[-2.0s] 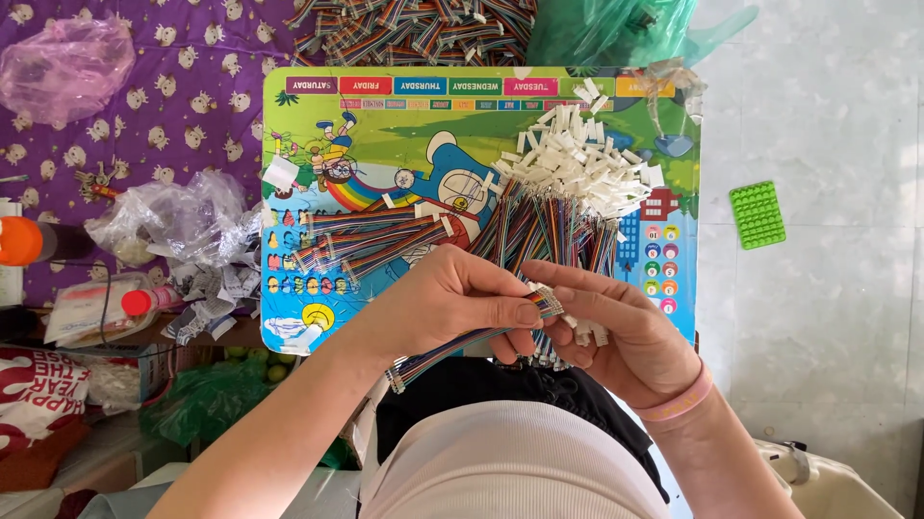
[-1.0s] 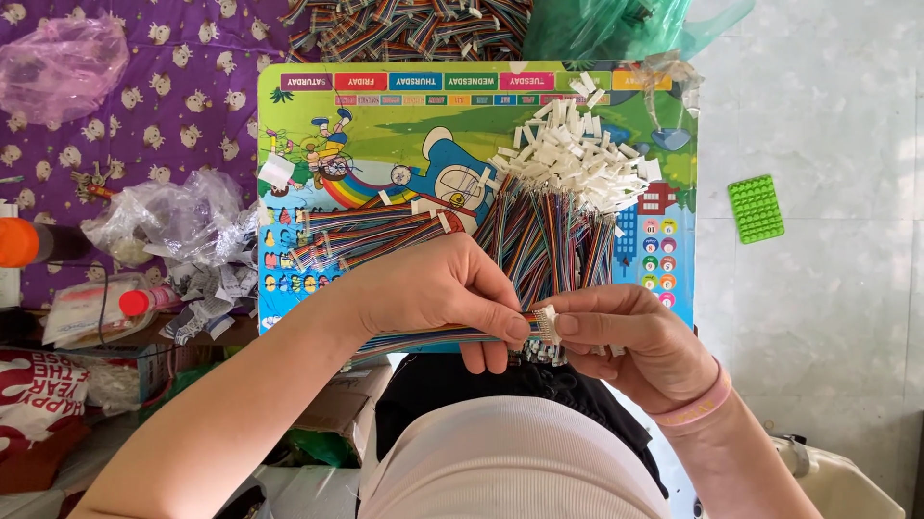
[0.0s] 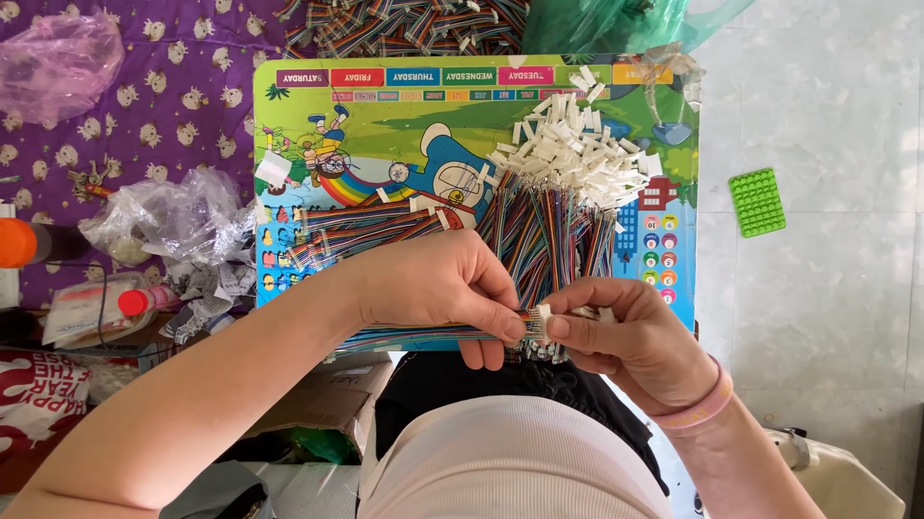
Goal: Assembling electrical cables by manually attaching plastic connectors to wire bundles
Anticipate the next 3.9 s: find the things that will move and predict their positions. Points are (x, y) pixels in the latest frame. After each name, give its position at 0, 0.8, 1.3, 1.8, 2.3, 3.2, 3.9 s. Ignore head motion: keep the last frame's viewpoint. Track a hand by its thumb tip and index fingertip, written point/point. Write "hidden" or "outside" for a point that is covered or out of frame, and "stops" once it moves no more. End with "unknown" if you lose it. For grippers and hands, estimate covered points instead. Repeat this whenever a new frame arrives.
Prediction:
rainbow ribbon cable: (433, 334) (435, 348) (435, 344) (450, 317) (447, 311) (445, 321) hidden
white plastic connector: (543, 321) (538, 318) (534, 325) (548, 294) (540, 288) (534, 301) hidden
handful of white plastic connectors: (592, 316) (591, 318) (589, 327) (591, 301) (582, 298) (577, 306) hidden
left hand: (520, 338)/(521, 345) (533, 333)/(512, 353) (517, 332)/(493, 362) (527, 309)/(503, 341) (522, 294)/(494, 318) (516, 300)/(492, 320) (494, 275)/(493, 285)
right hand: (549, 330)/(543, 315) (544, 324)/(539, 316) (535, 334)/(536, 329) (545, 303)/(541, 292) (539, 297)/(535, 289) (532, 309)/(530, 304) (564, 309)/(569, 310)

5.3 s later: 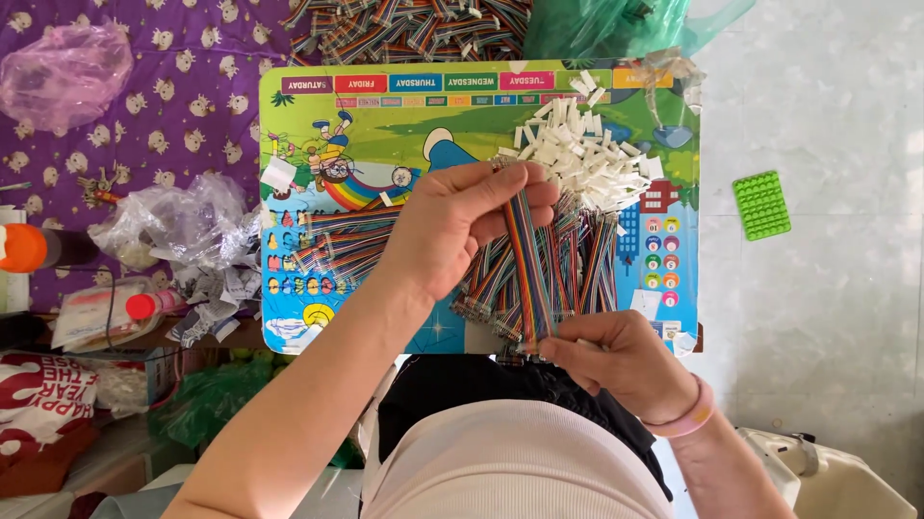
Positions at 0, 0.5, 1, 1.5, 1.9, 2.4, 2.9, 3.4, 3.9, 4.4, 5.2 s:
rainbow ribbon cable: (525, 257) (520, 323) (517, 330) (513, 329) (506, 334) (485, 312) (484, 343) (460, 356) (454, 344) (447, 339) (450, 337)
white plastic connector: hidden hidden hidden hidden hidden (594, 262) (561, 304) (553, 331) (557, 326) (557, 322) (554, 319)
handful of white plastic connectors: hidden hidden hidden hidden hidden (613, 303) (597, 334) (605, 357) (613, 355) (601, 322) (601, 323)
left hand: (524, 173)/(541, 170) (574, 288)/(577, 292) (568, 289)/(565, 301) (570, 293)/(562, 307) (571, 293)/(561, 305) (543, 283)/(556, 293) (552, 341)/(558, 356) (539, 355)/(533, 371) (538, 345)/(522, 362) (537, 341)/(519, 354) (528, 333)/(529, 347)
right hand: (545, 350)/(554, 370) (582, 239)/(569, 257) (580, 246)/(582, 294) (577, 246)/(605, 301) (580, 252)/(584, 304) (591, 277)/(562, 226) (572, 303)/(565, 285) (563, 331)/(547, 318) (571, 329)/(546, 306) (570, 334)/(553, 306) (559, 325)/(546, 313)

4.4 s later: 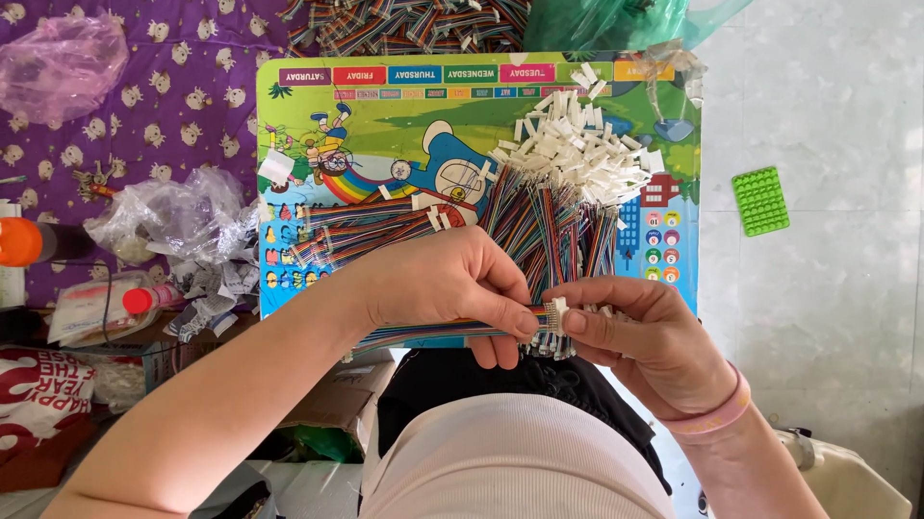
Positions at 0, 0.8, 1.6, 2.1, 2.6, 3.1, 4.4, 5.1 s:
rainbow ribbon cable: (448, 330) (451, 328) (441, 334) (464, 313) (421, 268) hidden hidden hidden
rainbow ribbon cable: hidden hidden hidden hidden hidden hidden (537, 227) (519, 323)
white plastic connector: (557, 314) (554, 311) (541, 315) (556, 299) (507, 253) hidden hidden hidden
left hand: (538, 332)/(520, 345) (529, 324)/(529, 339) (522, 329)/(499, 356) (532, 315)/(508, 341) (487, 266)/(489, 283) (504, 259)/(510, 259) (555, 193)/(570, 199) (574, 275)/(532, 298)
right hand: (571, 326)/(554, 298) (560, 317)/(546, 305) (542, 328)/(541, 321) (555, 311)/(552, 299) (561, 270)/(556, 275) (543, 287)/(569, 273) (556, 324)/(553, 335) (576, 232)/(557, 246)

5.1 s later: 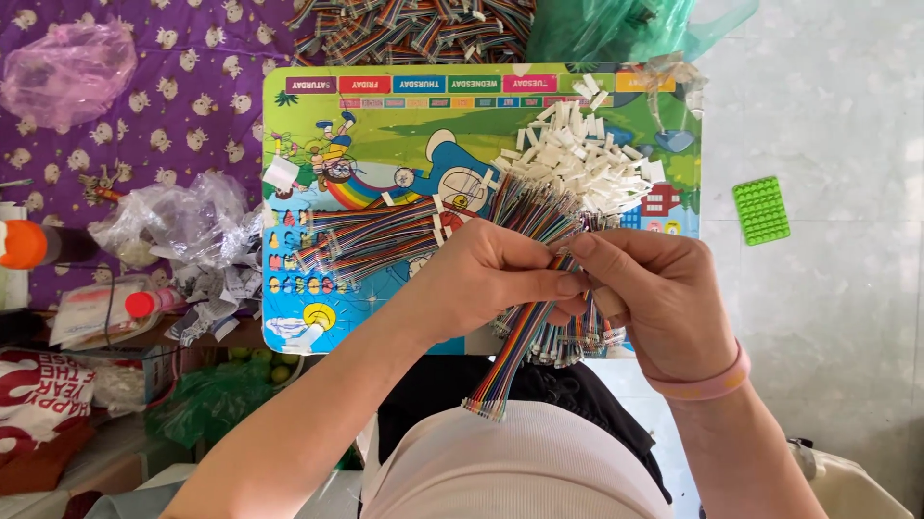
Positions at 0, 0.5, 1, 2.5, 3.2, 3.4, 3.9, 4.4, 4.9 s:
rainbow ribbon cable: (521, 332) (517, 333) (480, 300) (455, 344) (451, 336) (452, 336) (449, 341) stops
white plastic connector: hidden hidden (583, 268) (554, 329) (556, 330) (556, 331) (553, 330) (547, 324) (542, 324)
handful of white plastic connectors: hidden hidden (602, 295) (609, 355) (612, 357) (613, 357) (606, 337) (603, 328) (599, 332)
left hand: (576, 285)/(535, 308) (576, 280)/(583, 286) (540, 259)/(548, 274) (540, 344)/(533, 355) (537, 344)/(533, 355) (535, 343)/(533, 358) (533, 341)/(535, 355) (530, 334)/(531, 350) (541, 340)/(523, 359)
right hand: (578, 243)/(559, 256) (566, 241)/(555, 250) (591, 261)/(566, 246) (568, 339)/(551, 325) (569, 341)/(552, 319) (567, 341)/(548, 321) (558, 339)/(542, 322) (551, 334)/(546, 320) (546, 335)/(543, 328)

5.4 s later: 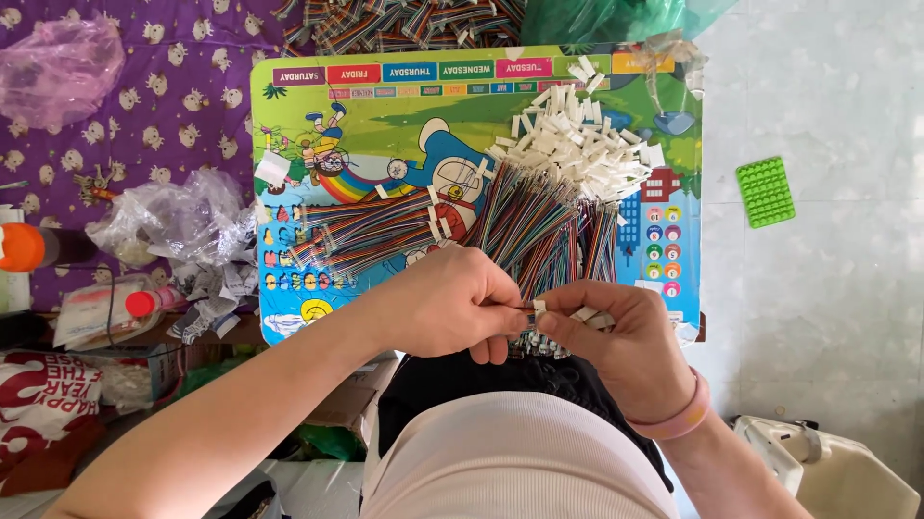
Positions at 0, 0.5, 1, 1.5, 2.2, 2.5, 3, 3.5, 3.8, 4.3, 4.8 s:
rainbow ribbon cable: (442, 326) (454, 312) (446, 312) (450, 327) (449, 332) (452, 317) (360, 221) stops
rainbow ribbon cable: hidden hidden hidden hidden hidden hidden hidden hidden (500, 246) (513, 229) (504, 310)
white plastic connector: (540, 308) (546, 292) (538, 295) (547, 298) (547, 300) (545, 293) (407, 181) stops
handful of white plastic connectors: (592, 317) (593, 303) (586, 306) (596, 308) (598, 306) (602, 304) (629, 293) hidden hidden hidden hidden
left hand: (530, 322)/(501, 353) (526, 299)/(507, 329) (515, 281)/(512, 302) (519, 291)/(514, 315) (521, 294)/(519, 316) (520, 299)/(520, 321) (486, 290)/(461, 289) (485, 292)/(465, 281) (498, 289)/(484, 289) (540, 256)/(549, 251) (565, 264)/(566, 268)
right hand: (539, 323)/(539, 314) (546, 300)/(543, 291) (537, 303)/(532, 292) (549, 307)/(539, 291) (552, 310)/(542, 295) (553, 307)/(548, 294) (613, 237)/(586, 248) (546, 277)/(534, 277) (525, 295)/(516, 292) (528, 311)/(527, 319) (572, 223)/(555, 237)

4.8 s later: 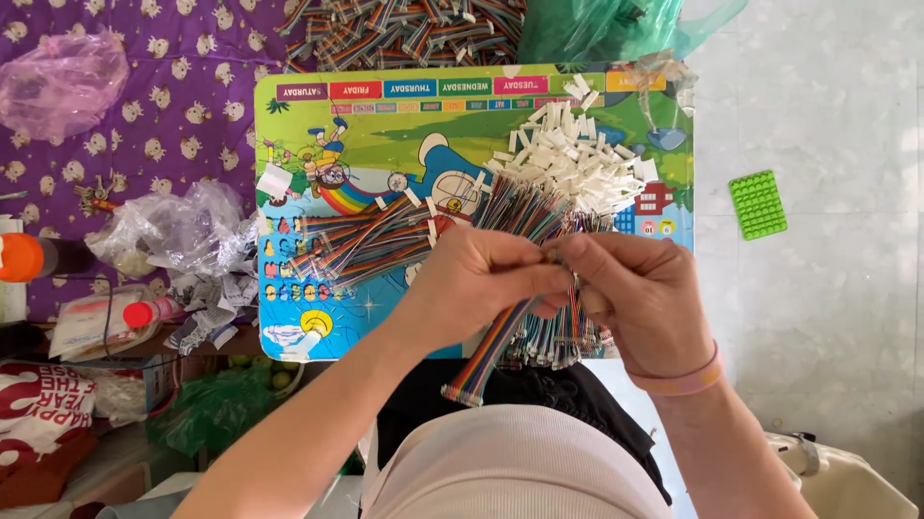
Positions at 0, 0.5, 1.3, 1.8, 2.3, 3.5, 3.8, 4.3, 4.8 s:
rainbow ribbon cable: (504, 323) (494, 344) (485, 351) (446, 329) (456, 336) (443, 340) stops
white plastic connector: hidden hidden hidden (562, 275) (540, 303) (547, 326) (545, 326) (543, 325) (535, 326)
handful of white plastic connectors: hidden hidden hidden (593, 311) (572, 320) (587, 352) (590, 355) (594, 347) (586, 348)
left hand: (563, 279)/(565, 282) (551, 288)/(553, 298) (546, 292)/(551, 305) (507, 274)/(512, 288) (533, 323)/(531, 342) (525, 333)/(518, 350) (520, 326)/(515, 347) (520, 328)/(515, 349) (514, 337)/(514, 353)
right hand: (570, 238)/(553, 251) (554, 252)/(535, 253) (546, 261)/(532, 257) (572, 270)/(567, 266) (549, 322)/(529, 290) (562, 332)/(539, 310) (559, 336)/(539, 313) (551, 336)/(541, 311) (542, 333)/(533, 320)

